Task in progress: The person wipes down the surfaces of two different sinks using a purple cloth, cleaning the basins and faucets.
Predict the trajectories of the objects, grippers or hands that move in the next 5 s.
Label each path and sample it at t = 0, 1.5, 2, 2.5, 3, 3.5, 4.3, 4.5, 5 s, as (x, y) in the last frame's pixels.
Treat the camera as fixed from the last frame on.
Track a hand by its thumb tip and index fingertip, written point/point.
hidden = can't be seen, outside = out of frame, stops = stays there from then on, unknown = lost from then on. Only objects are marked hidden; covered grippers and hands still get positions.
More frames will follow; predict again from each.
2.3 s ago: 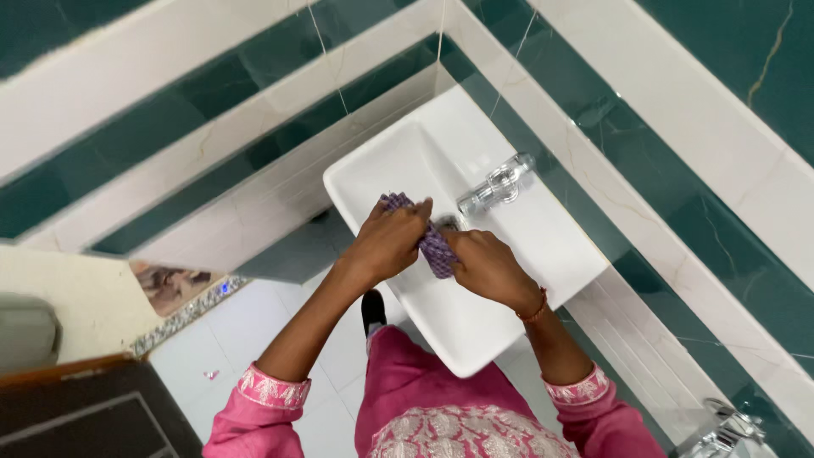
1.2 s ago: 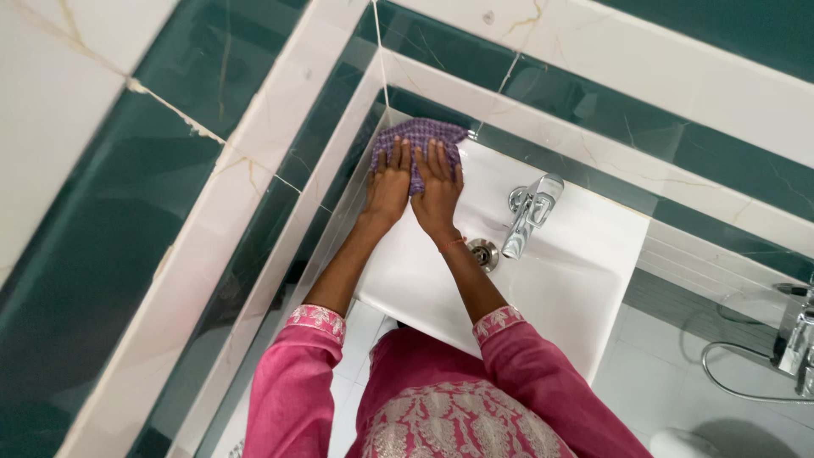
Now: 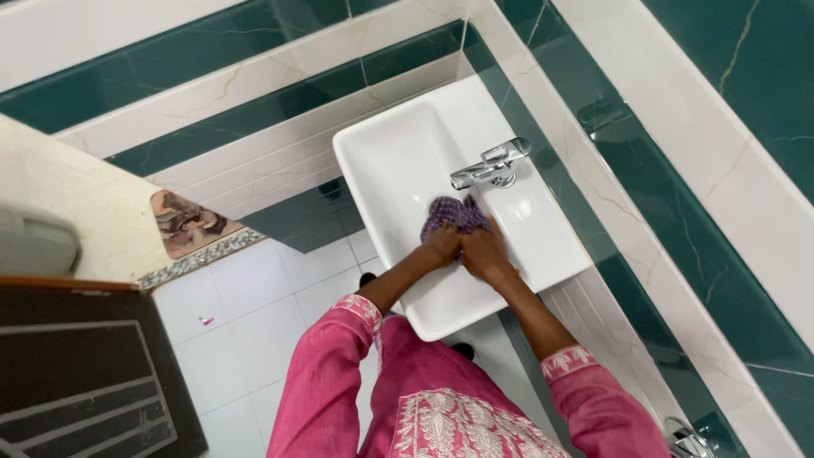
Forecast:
purple checkered cloth: (455, 220) (396, 155) (438, 216) (465, 290) (423, 274) (391, 134) (434, 218) (449, 244) (460, 302)
left hand: (459, 256)/(463, 242) (410, 184)/(406, 154) (446, 250)/(436, 226) (459, 325)/(459, 309) (399, 286)/(394, 269) (394, 168)/(385, 136) (454, 246)/(449, 227) (466, 272)/(465, 261) (442, 340)/(444, 339)
right hand: (466, 251)/(462, 250) (397, 189)/(391, 158) (450, 249)/(446, 226) (490, 305)/(481, 298) (459, 278)/(422, 254) (417, 173)/(402, 134) (459, 244)/(455, 229) (474, 269)/(477, 263) (486, 319)/(478, 309)

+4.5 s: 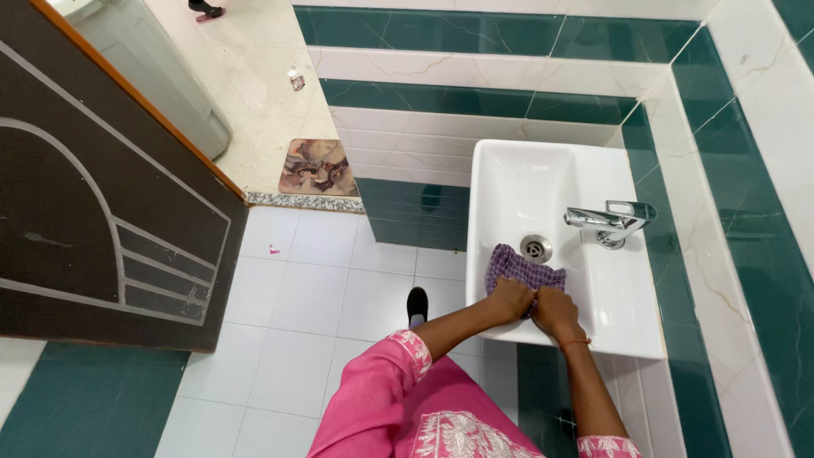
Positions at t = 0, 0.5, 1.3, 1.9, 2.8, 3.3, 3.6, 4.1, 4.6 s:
purple checkered cloth: (524, 275) (517, 315) (504, 198) (492, 158) (475, 258) (475, 320) (327, 300) (193, 212) (207, 207)
left hand: (526, 307)/(530, 298) (484, 338)/(486, 339) (481, 195)/(506, 179) (462, 194)/(464, 152) (453, 296)/(453, 254) (443, 366)/(450, 356) (309, 310)/(318, 309) (158, 232)/(152, 216) (183, 220)/(175, 208)
right hand: (536, 306)/(541, 304) (534, 341)/(529, 331) (537, 223)/(518, 182) (491, 193)/(488, 157) (498, 302)/(482, 258) (471, 347)/(469, 328) (350, 301)/(342, 294) (216, 216)/(230, 218) (221, 216)/(235, 215)

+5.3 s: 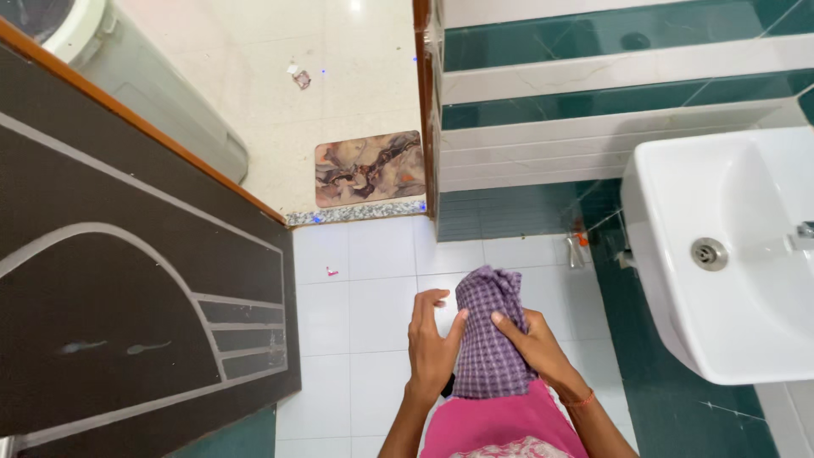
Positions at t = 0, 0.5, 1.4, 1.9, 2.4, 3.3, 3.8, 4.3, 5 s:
purple checkered cloth: (490, 333) (606, 296) (599, 268) (546, 206) (543, 281) (520, 276) (589, 298) (547, 264) (546, 297)
left hand: (468, 314)/(449, 294) (597, 284)/(604, 283) (591, 255)/(609, 238) (522, 266)/(529, 257) (504, 255)/(499, 248) (522, 246)/(520, 232) (454, 231)/(475, 227) (534, 260)/(564, 258) (507, 279)/(533, 279)
right hand: (496, 317)/(486, 325) (630, 292)/(607, 309) (632, 241)/(628, 221) (580, 255)/(575, 249) (581, 252)/(585, 246) (535, 252)/(530, 241) (571, 281)/(556, 268) (536, 202)/(546, 208) (566, 332)/(563, 321)

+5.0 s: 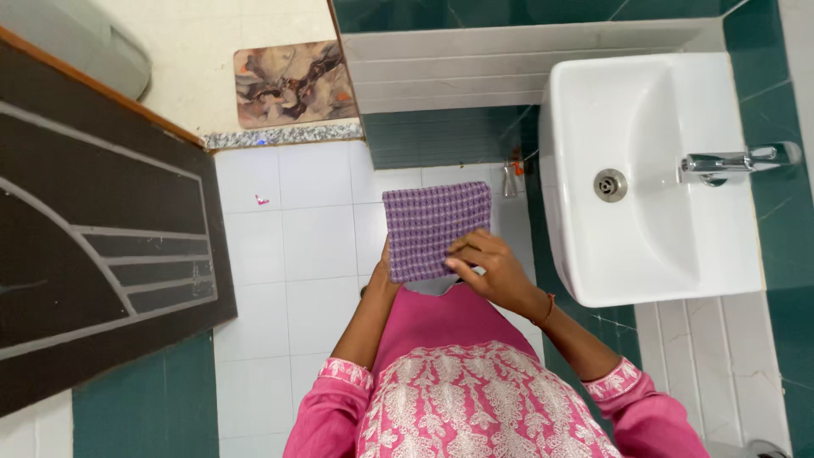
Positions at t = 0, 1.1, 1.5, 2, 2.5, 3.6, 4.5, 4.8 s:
purple checkered cloth: (436, 230) (555, 159) (554, 141) (566, 110) (571, 195) (634, 289) (596, 246) (590, 179)
left hand: (405, 211)/(431, 211) (527, 156)/(507, 143) (526, 143)/(525, 138) (535, 105)/(576, 87) (539, 187)/(585, 180) (630, 299)/(621, 268) (580, 240)/(605, 217) (578, 180)/(610, 159)
right hand: (444, 265)/(444, 255) (579, 125)/(619, 97) (541, 144)/(570, 114) (539, 129)/(569, 98) (545, 210)/(579, 188) (618, 304)/(632, 269) (569, 234)/(602, 222) (565, 174)/(603, 162)

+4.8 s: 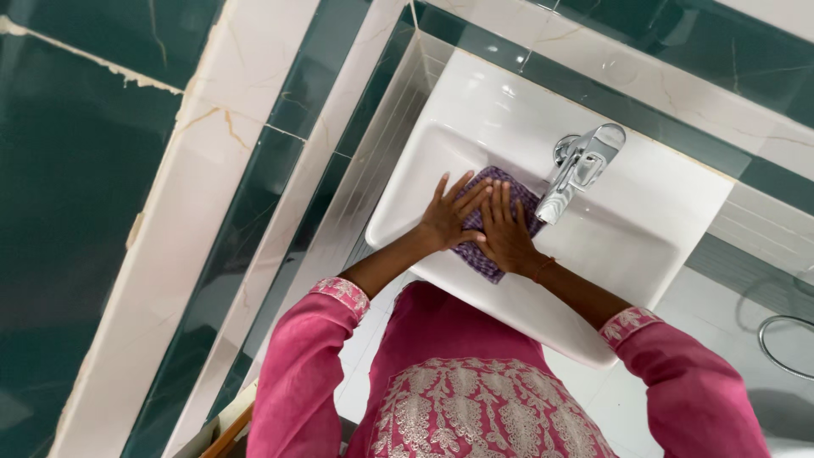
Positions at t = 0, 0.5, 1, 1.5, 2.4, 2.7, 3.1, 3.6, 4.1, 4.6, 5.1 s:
purple checkered cloth: (493, 221) (417, 176) (415, 181) (474, 219) (606, 326) (629, 252) (598, 195) (637, 203) (686, 258) (632, 206) (520, 130)
left hand: (487, 241)/(488, 188) (427, 189)/(421, 139) (435, 193)/(421, 145) (509, 248)/(480, 197) (651, 380)/(604, 307) (605, 286)/(611, 234) (596, 228)/(607, 182) (629, 238)/(655, 189) (672, 281)/(719, 254) (568, 223)/(610, 190) (482, 142)/(523, 118)
right hand: (473, 235)/(486, 194) (396, 187)/(417, 141) (422, 188)/(424, 146) (495, 254)/(487, 205) (669, 326)/(626, 312) (674, 247)/(639, 238) (647, 196)/(616, 180) (694, 213)/(666, 180) (752, 317)/(732, 269) (612, 240)/(621, 201) (508, 186)/(521, 133)

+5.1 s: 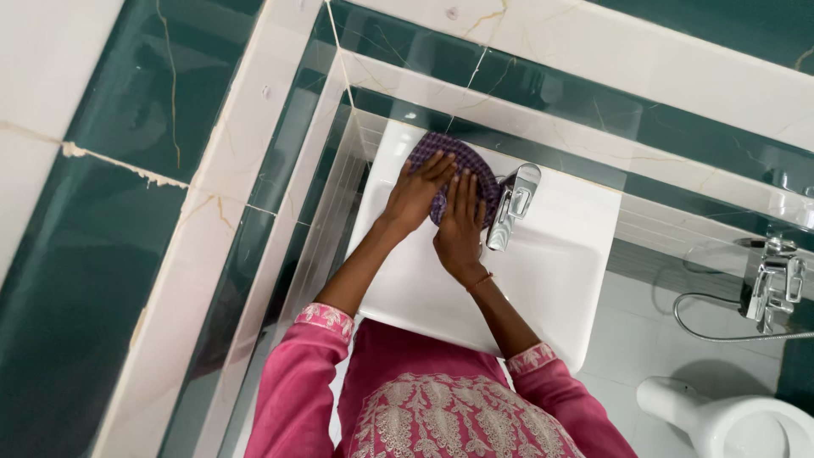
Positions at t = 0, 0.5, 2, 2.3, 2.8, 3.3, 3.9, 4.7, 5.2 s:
purple checkered cloth: (453, 176) (379, 179) (569, 230) (529, 222) (413, 208) (473, 234) (624, 307) (367, 288) (381, 304)
left hand: (424, 190)/(453, 166) (359, 203)/(356, 163) (541, 266)/(563, 225) (490, 254)/(503, 217) (411, 233)/(401, 201) (475, 255)/(466, 238) (642, 342)/(619, 318) (378, 332)/(359, 316) (407, 340)/(367, 307)
right hand: (453, 224)/(455, 178) (389, 207)/(366, 167) (583, 261)/(573, 229) (532, 255)/(523, 225) (443, 237)/(423, 216) (496, 260)/(484, 250) (667, 304)/(651, 303) (414, 279)/(366, 289) (435, 300)/(386, 296)

